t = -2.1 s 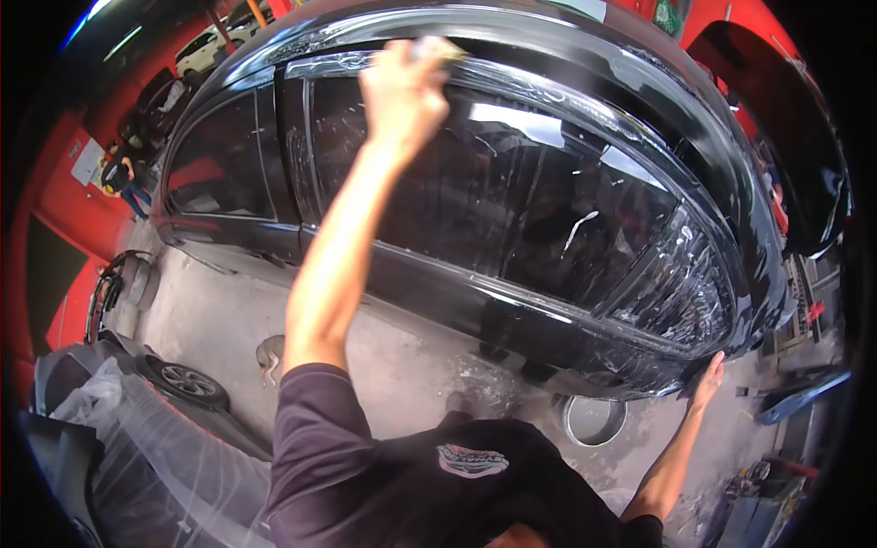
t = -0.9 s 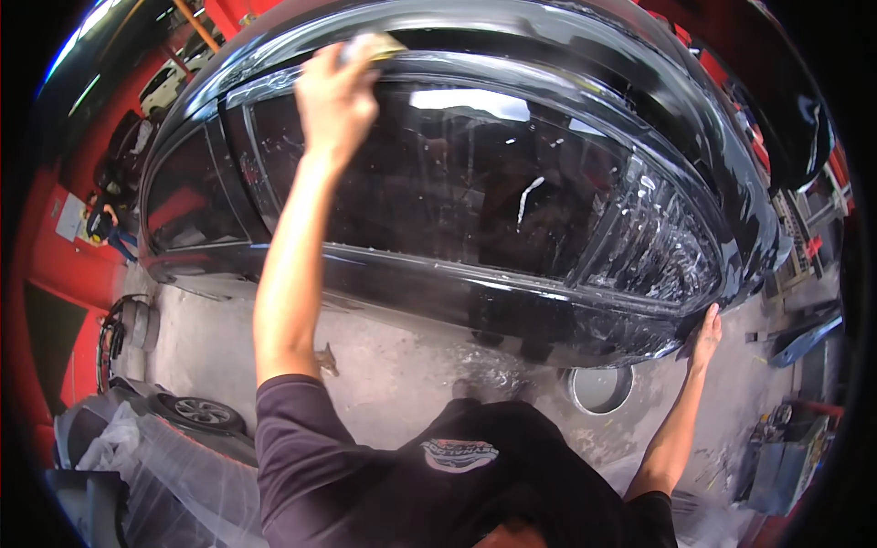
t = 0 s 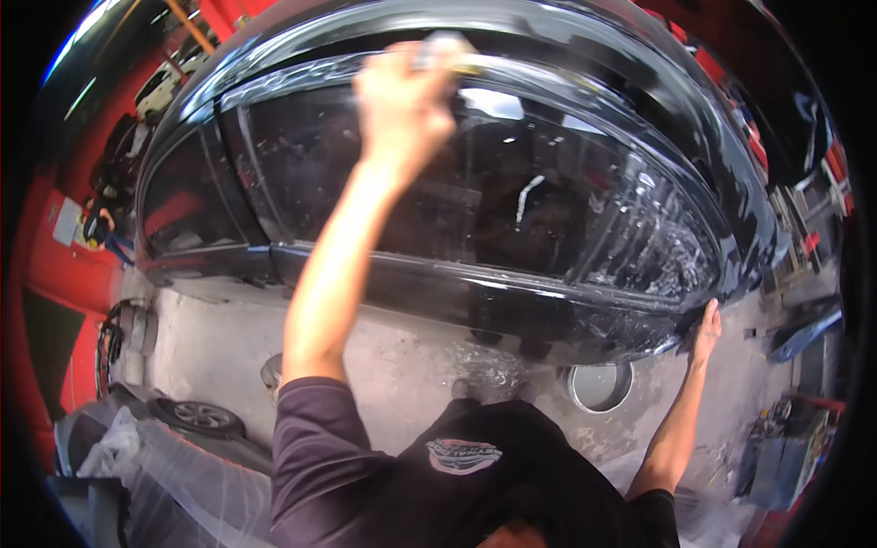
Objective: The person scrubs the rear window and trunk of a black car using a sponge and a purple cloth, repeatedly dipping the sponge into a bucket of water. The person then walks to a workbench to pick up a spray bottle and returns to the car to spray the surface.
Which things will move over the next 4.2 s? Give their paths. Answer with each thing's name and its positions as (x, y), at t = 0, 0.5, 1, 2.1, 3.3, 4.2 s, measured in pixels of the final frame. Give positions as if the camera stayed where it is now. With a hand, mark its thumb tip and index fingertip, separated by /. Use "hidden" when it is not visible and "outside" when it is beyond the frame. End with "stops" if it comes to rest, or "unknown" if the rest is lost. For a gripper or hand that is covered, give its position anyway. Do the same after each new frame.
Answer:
grey and yellow sandpaper sheet: (449, 55) (460, 46) (451, 51) (625, 287) (583, 293) (557, 304)
purple cloth: hidden hidden hidden hidden (714, 209) (465, 63)
black car rear door: (473, 247) (461, 247) (458, 246) (439, 236) (460, 240) (459, 235)
left hand: (448, 91)/(459, 56) (451, 80)/(473, 44) (437, 84)/(456, 50) (613, 306)/(632, 273) (576, 314)/(589, 278) (551, 319)/(565, 289)
right hand: (711, 300)/(702, 302) (707, 299)/(699, 306) (709, 296)/(700, 310) (695, 297)/(697, 301) (706, 206)/(714, 191) (460, 66)/(466, 46)

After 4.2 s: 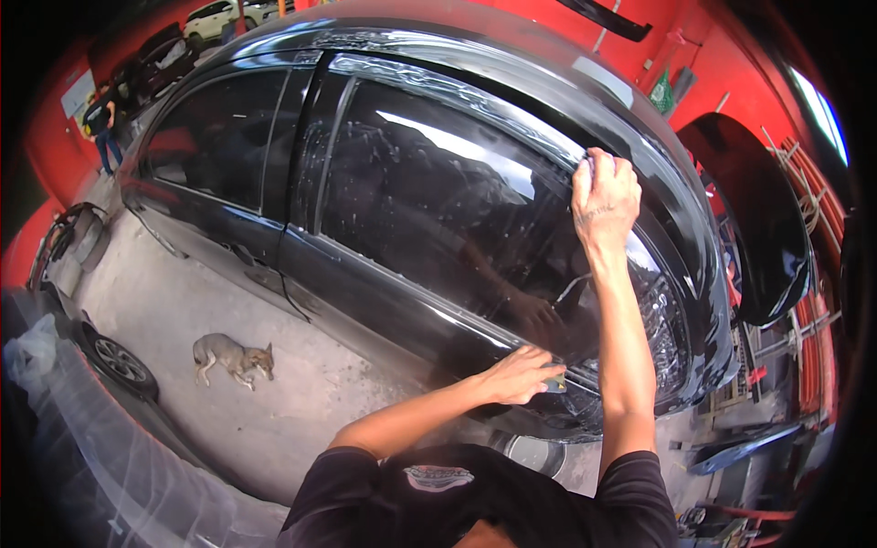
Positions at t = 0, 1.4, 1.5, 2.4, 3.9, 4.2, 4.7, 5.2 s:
grey and yellow sandpaper sheet: (552, 379) (552, 376) (551, 374) (543, 373) (454, 356) (439, 353) (457, 357) (504, 358)
purple cloth: (586, 164) (565, 128) (617, 179) (668, 392) (696, 366) (695, 364) (696, 367) (687, 376)
black car rear door: (459, 288) (459, 288) (459, 288) (446, 267) (457, 286) (465, 294) (453, 298) (433, 304)
left hand: (543, 390)/(563, 368) (543, 383)/(561, 364) (539, 382)/(559, 361) (540, 384)/(551, 359) (450, 369)/(451, 340) (436, 368)/(439, 339) (452, 372)/(459, 343) (501, 376)/(503, 346)
right hand: (583, 165)/(594, 151) (544, 148)/(560, 144) (606, 192)/(618, 187) (688, 385)/(687, 375) (703, 359)/(704, 349) (705, 361)/(705, 352) (702, 364)/(703, 355) (694, 369)/(695, 359)

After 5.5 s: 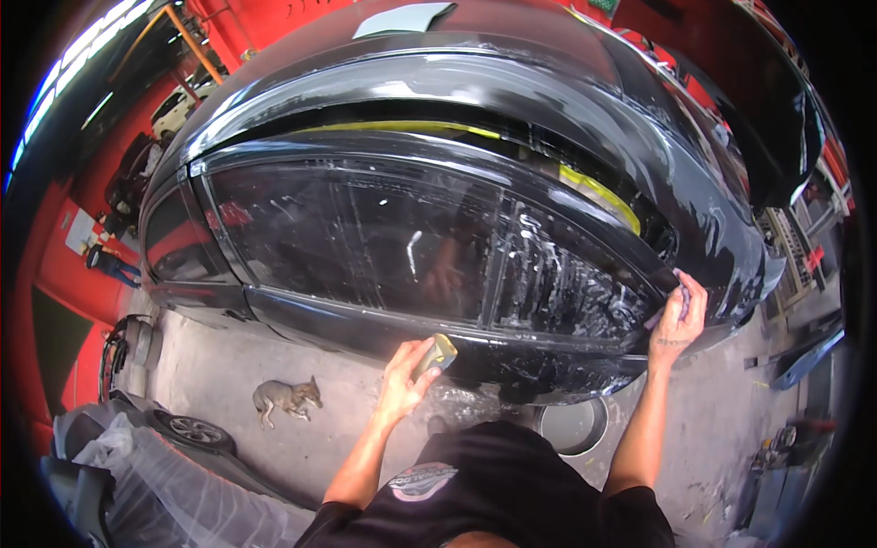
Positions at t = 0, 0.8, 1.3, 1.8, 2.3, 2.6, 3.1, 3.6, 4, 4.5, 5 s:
grey and yellow sandpaper sheet: (436, 355) (425, 378) (443, 370) (452, 371) (465, 374) (479, 379) (486, 389) (506, 403) (516, 403) (593, 448) (584, 442)
purple cloth: (677, 301) (677, 290) (666, 300) (663, 299) (636, 357) (614, 369) (612, 359) (592, 367) (583, 394) (618, 432) (612, 436)
black car rear door: (411, 301) (407, 313) (443, 309) (454, 307) (452, 303) (454, 295) (445, 288) (437, 288) (428, 292) stops
left hand: (437, 372)/(430, 341) (429, 393)/(418, 364) (445, 387)/(435, 354) (457, 386)/(447, 354) (469, 391)/(463, 358) (480, 395)/(477, 363) (482, 401)/(489, 372) (499, 414)/(510, 388) (519, 413)/(520, 386) (595, 453)/(592, 427) (589, 445)/(577, 421)
right hand: (679, 291)/(680, 275) (673, 283)/(679, 266) (662, 295)/(674, 276) (651, 308)/(666, 288) (625, 368)/(641, 348) (600, 384)/(616, 365) (589, 377)/(610, 356) (577, 379)/(596, 354) (587, 395)/(591, 375) (620, 423)/(618, 410) (617, 424)/(614, 407)

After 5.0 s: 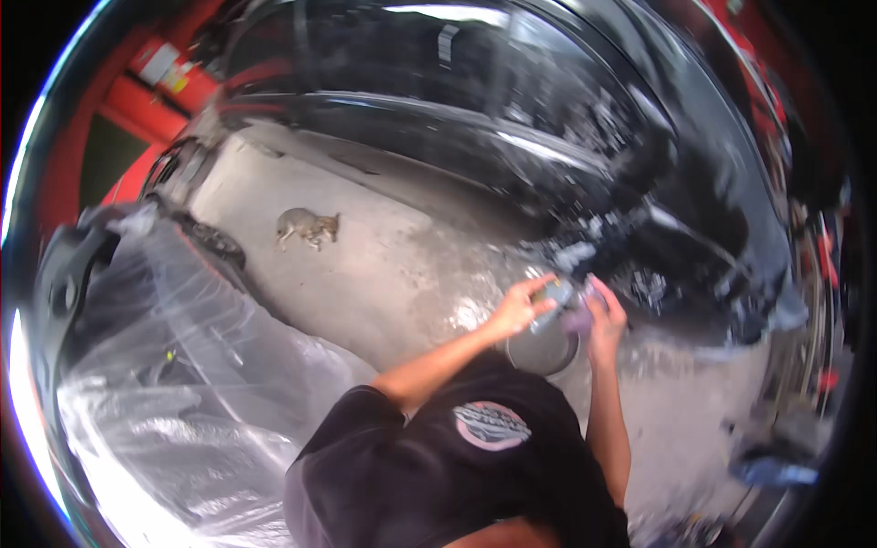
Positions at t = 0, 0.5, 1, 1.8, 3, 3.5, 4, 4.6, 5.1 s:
grey and yellow sandpaper sheet: (551, 301) (518, 272) (497, 255) (519, 246) (484, 142) (492, 145) (531, 157) (581, 244) (546, 336)
purple cloth: (581, 311) (526, 256) (571, 253) (631, 73) (633, 73) (628, 78) (632, 72) (631, 74) (611, 147)
left hand: (555, 304)/(552, 275) (520, 262)/(522, 251) (500, 252)/(491, 237) (524, 245)/(504, 225) (491, 152)/(483, 138) (498, 156)/(494, 140) (545, 172)/(543, 153) (582, 247)/(568, 236) (556, 334)/(552, 328)
right hand: (591, 299)/(594, 280) (517, 264)/(525, 241) (577, 253)/(571, 232) (648, 94)/(625, 70) (648, 94)/(625, 69) (646, 91)/(621, 70) (653, 100)/(628, 71) (647, 91)/(627, 70) (630, 166)/(615, 159)

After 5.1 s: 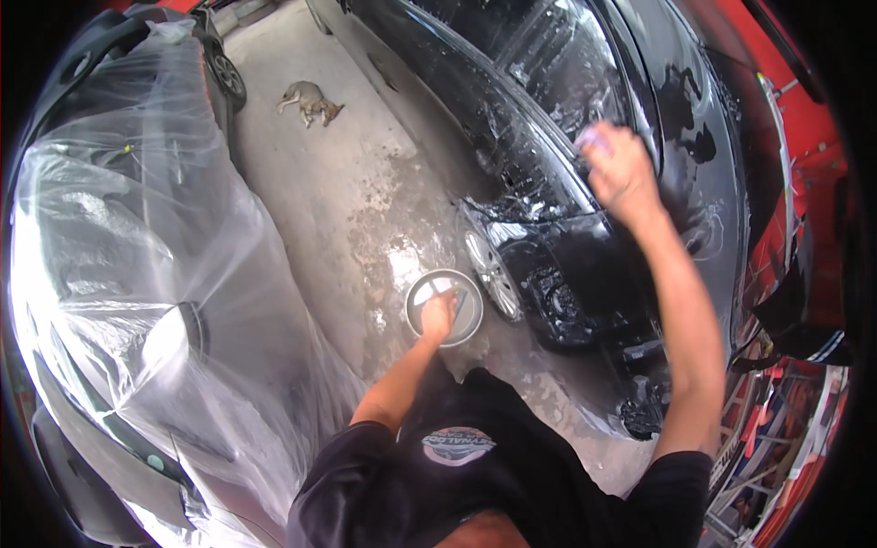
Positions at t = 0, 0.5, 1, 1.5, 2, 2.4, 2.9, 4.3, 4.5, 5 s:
grey and yellow sandpaper sheet: (444, 296) (442, 295) (460, 310) (483, 276) (488, 269) (509, 267) (526, 279) (444, 256) stops
purple cloth: (591, 138) (498, 324) (473, 329) hidden hidden hidden (542, 333) hidden hidden hidden
left hand: (454, 301)/(454, 292) (448, 303)/(447, 299) (459, 297)/(451, 300) (471, 280)/(472, 280) (486, 262)/(489, 257) (504, 277)/(506, 264) (514, 288)/(509, 265) (437, 256)/(441, 243) (438, 255)/(444, 244) (438, 246)/(448, 243)
right hand: (601, 168)/(586, 150) (497, 330)/(488, 319) (458, 342)/(478, 314) (472, 306)/(473, 307) (496, 298)/(512, 276) (515, 304)/(526, 287) (529, 335)/(537, 304) (460, 277)/(475, 250) (455, 279)/(471, 253) (456, 286)/(445, 252)

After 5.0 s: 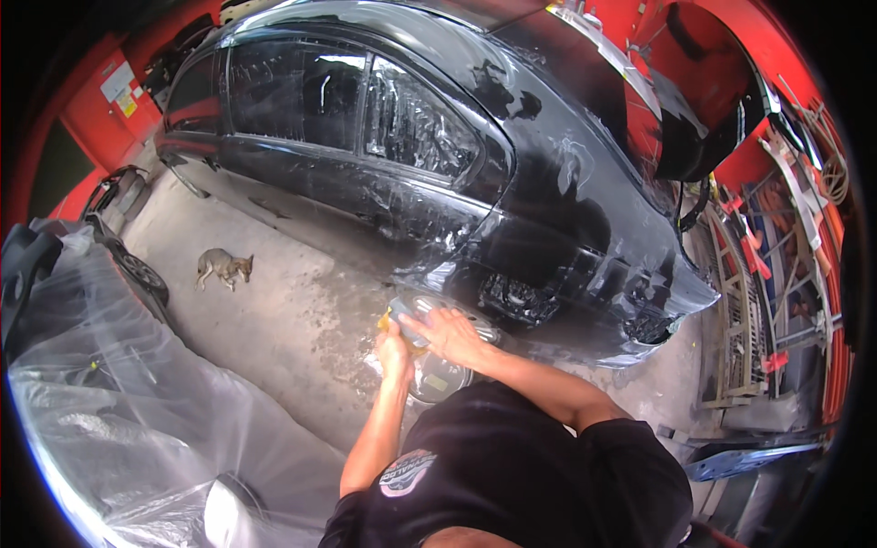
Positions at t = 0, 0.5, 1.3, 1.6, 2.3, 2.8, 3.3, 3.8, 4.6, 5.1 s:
grey and yellow sandpaper sheet: (406, 322) (414, 316) (433, 265) (395, 268) (393, 185) (403, 194) (383, 191) (420, 203) (418, 198) (389, 190)
purple cloth: hidden (443, 328) (436, 314) (420, 313) (349, 235) (306, 98) (328, 105) (326, 142) (328, 145) (303, 170)
left hand: (395, 320)/(401, 313) (402, 305)/(402, 301) (407, 289)/(408, 280) (404, 289)/(411, 283) (355, 219)/(353, 222) (310, 91)/(307, 88) (343, 108)/(329, 93) (337, 145)/(323, 133) (338, 148)/(324, 134) (308, 171)/(304, 165)
right hand: (428, 338)/(402, 318) (442, 340)/(415, 310) (436, 290)/(425, 285) (415, 285)/(406, 282) (409, 201)/(401, 184) (408, 209)/(402, 181) (389, 200)/(382, 178) (416, 211)/(415, 187) (407, 205)/(404, 184) (387, 197)/(382, 175)

